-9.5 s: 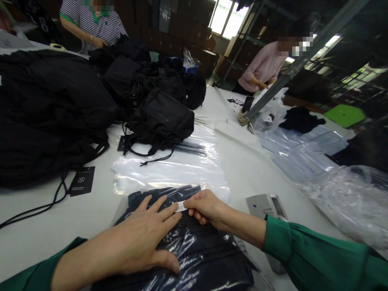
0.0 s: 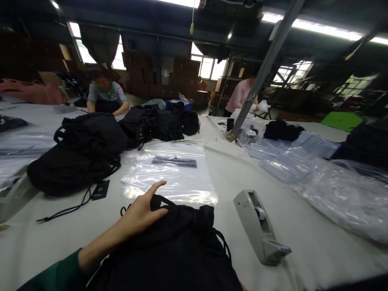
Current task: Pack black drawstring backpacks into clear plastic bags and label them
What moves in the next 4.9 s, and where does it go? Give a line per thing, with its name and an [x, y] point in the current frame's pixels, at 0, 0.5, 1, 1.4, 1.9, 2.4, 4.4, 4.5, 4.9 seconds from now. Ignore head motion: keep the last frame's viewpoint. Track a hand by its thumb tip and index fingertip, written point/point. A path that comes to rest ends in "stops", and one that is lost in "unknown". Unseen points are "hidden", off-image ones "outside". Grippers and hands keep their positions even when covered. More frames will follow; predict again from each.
black drawstring backpack: [170, 252] [166, 250] [163, 250] [155, 238] [154, 229] [157, 236] [163, 193] stops
left hand: [165, 207]/[165, 180] [166, 203]/[164, 186] [166, 207]/[166, 189] [164, 216]/[166, 207] outside/[167, 233] [152, 221]/[157, 222] unknown

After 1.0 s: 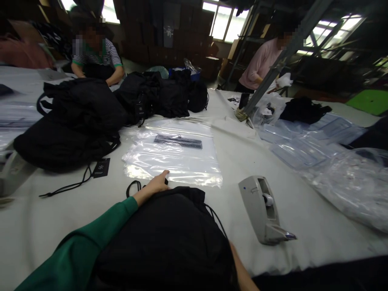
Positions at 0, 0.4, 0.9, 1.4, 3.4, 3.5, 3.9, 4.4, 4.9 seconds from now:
black drawstring backpack: [167, 242] [158, 258] [156, 244] [160, 242] [168, 188] stops
left hand: [169, 189]/[169, 171] [168, 207]/[170, 193] [156, 285]/[171, 221] [155, 206]/[160, 207] unknown
right hand: [215, 238]/[211, 237] [198, 260]/[193, 229] [179, 226]/[173, 204] [176, 203]/[169, 192] [182, 187]/[179, 175] [183, 188]/[177, 179] [189, 169]/[190, 170] [191, 152]/[191, 158] [211, 155]/[206, 157]

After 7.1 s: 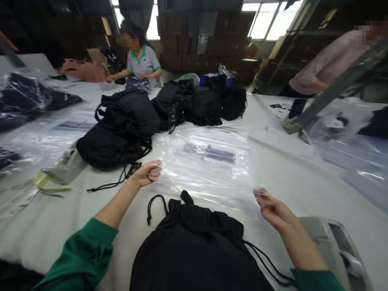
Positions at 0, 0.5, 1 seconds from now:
black drawstring backpack: [197, 255] [197, 255] outside
clear plastic bag: [205, 168] [207, 169] [204, 183]
left hand: [167, 165]/[165, 170] [170, 178]/[162, 179] [167, 214]/[166, 215]
right hand: [258, 194]/[263, 191] [247, 199]/[255, 205] [243, 244]/[242, 249]

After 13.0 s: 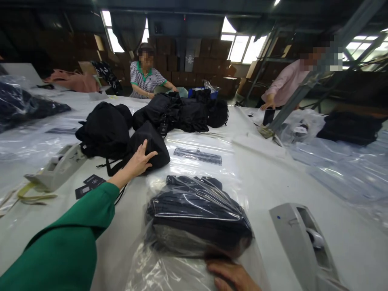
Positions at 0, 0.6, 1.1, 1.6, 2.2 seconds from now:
clear plastic bag: [195, 238] [188, 252] [188, 261] [191, 258] [193, 258]
left hand: [153, 161]/[156, 152] outside/[196, 276] outside/[203, 274] [203, 277]/[211, 267] outside
right hand: [216, 281]/[205, 270] [216, 287]/[204, 273] outside outside outside

